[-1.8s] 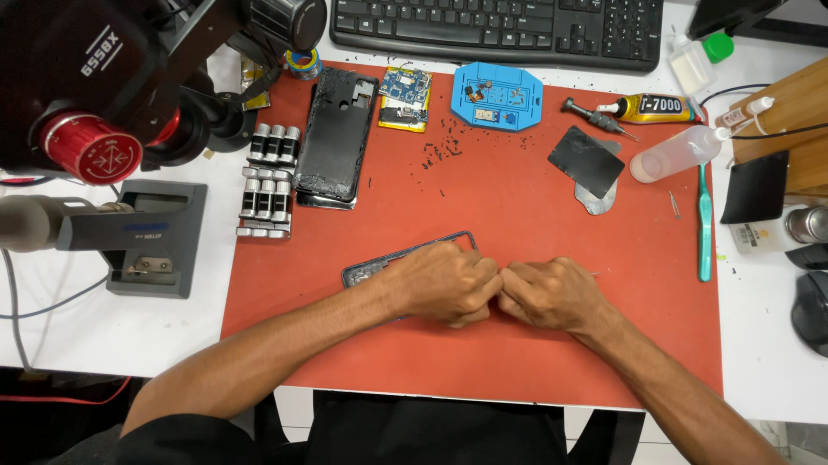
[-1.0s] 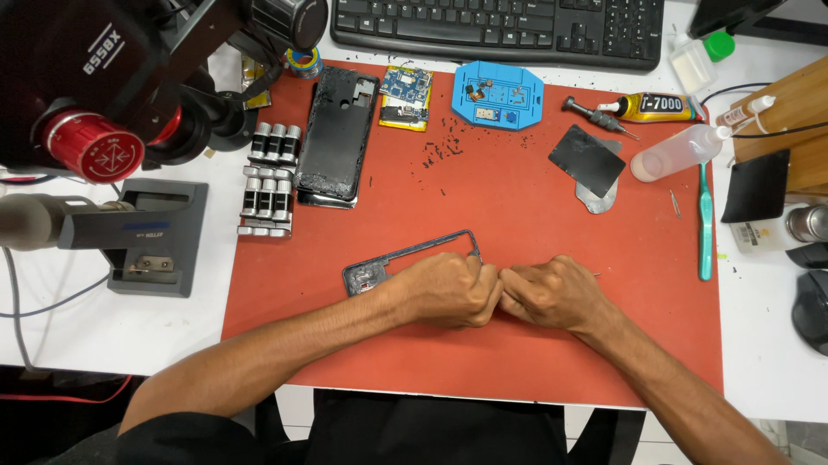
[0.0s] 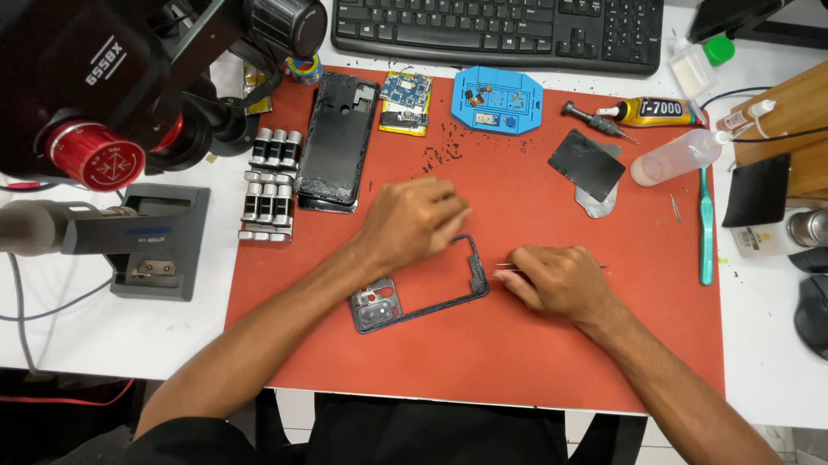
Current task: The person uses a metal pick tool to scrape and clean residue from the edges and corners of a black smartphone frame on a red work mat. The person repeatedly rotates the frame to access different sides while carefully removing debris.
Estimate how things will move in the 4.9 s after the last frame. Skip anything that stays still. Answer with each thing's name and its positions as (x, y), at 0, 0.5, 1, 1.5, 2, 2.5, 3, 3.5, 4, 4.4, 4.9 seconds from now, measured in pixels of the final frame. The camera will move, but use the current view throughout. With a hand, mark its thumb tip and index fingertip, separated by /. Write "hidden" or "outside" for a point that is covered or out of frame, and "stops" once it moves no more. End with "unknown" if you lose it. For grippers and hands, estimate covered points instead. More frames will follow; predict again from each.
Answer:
black smartphone frame: (417, 284) (417, 284) (417, 284) (416, 299) (473, 318) (512, 308) (532, 290) (527, 292) stops
metal tweezers (pick tool): (551, 266) (551, 267) (558, 259) (568, 244) (556, 252) (563, 255) (556, 258) (546, 273) stops
left hand: (463, 210)/(451, 215) (422, 154)/(444, 132) (448, 206)/(449, 200) (469, 270)/(481, 254) (476, 259)/(473, 245) (489, 257)/(469, 257) (493, 264)/(458, 263) (463, 268)/(478, 252) (464, 269)/(477, 252) stops
right hand: (502, 273)/(517, 268) (496, 275)/(511, 267) (506, 263)/(510, 248) (534, 241)/(528, 221) (521, 245)/(521, 245) (527, 244)/(521, 236) (518, 249)/(518, 246) (502, 268)/(503, 264) (500, 268)/(500, 264) (495, 268)/(495, 266) (503, 269)/(501, 266)

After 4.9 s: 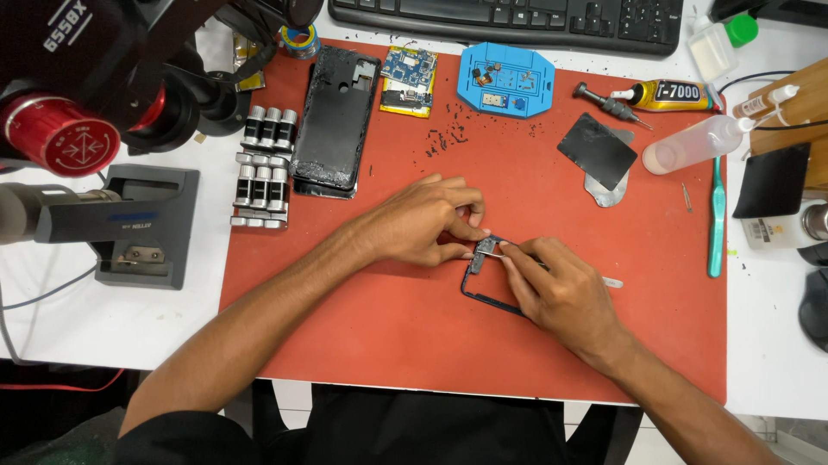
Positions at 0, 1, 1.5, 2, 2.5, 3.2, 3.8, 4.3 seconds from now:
black smartphone frame: (529, 284) (529, 282) (531, 284) (531, 282) (523, 287) (479, 300) stops
metal tweezers (pick tool): (550, 267) (551, 262) (555, 235) (526, 187) (553, 187) (558, 216) stops
left hand: (467, 257)/(478, 245) (466, 257)/(480, 243) (468, 265)/(483, 240) (476, 280)/(481, 237) (478, 259)/(466, 245) (471, 241)/(470, 232) stops
right hand: (508, 258)/(506, 255) (519, 254)/(512, 258) (531, 240)/(507, 242) (508, 199)/(496, 223) (532, 192)/(518, 211) (518, 226)/(524, 227) (510, 225)/(517, 232) (516, 229)/(513, 228)

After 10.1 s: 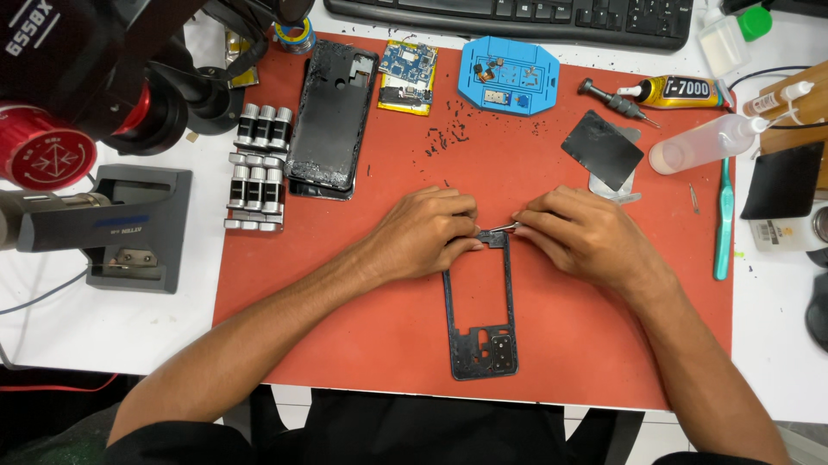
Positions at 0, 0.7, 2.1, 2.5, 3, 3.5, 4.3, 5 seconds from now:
black smartphone frame: (479, 305) (478, 305) (441, 295) (429, 291) stops

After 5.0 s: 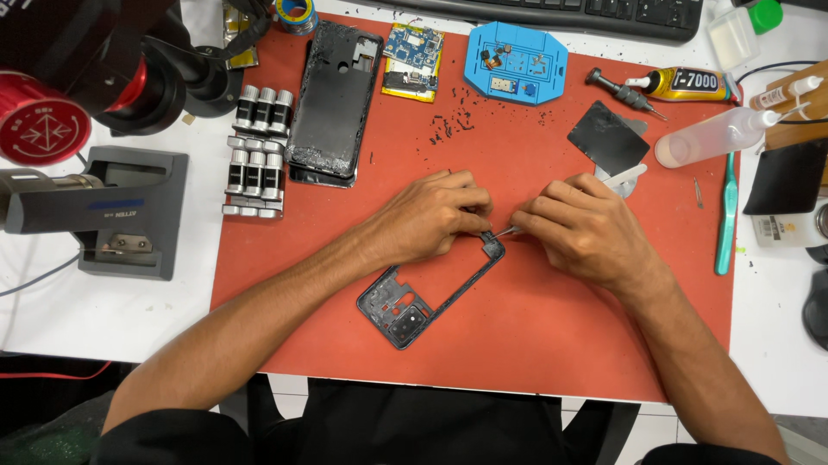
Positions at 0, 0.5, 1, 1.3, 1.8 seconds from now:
black smartphone frame: (431, 282) (431, 281) (485, 273) stops
metal tweezers (pick tool): (571, 201) (565, 215) (579, 199) (566, 215) (555, 231)
left hand: (476, 219)/(479, 232) (475, 216)/(480, 230) (472, 205)/(453, 211) (477, 220)/(472, 198) (475, 215)/(479, 200)
right hand: (523, 210)/(518, 221) (519, 221)/(519, 225) (548, 199)/(542, 184) (525, 208)/(528, 208) (524, 219)/(524, 222)

